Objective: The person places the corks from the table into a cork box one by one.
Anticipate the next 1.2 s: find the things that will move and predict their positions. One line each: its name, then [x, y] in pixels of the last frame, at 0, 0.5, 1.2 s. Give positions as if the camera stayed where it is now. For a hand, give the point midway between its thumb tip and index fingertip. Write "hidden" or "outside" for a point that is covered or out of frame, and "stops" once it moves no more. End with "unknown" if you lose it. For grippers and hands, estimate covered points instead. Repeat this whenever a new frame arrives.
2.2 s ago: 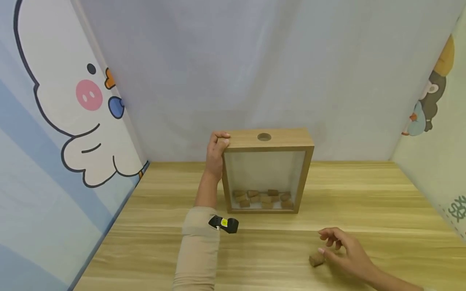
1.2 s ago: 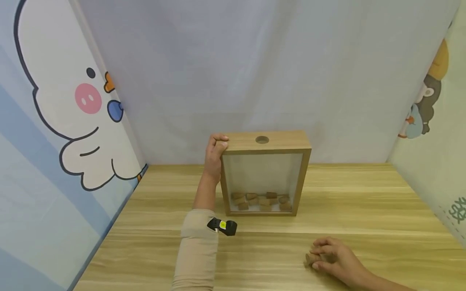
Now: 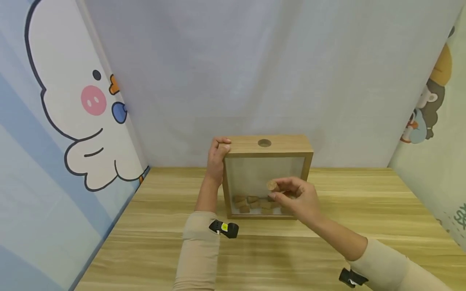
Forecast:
brown cork: [274, 187] [268, 143] [267, 134]
right hand: [268, 188] [263, 148] [264, 136]

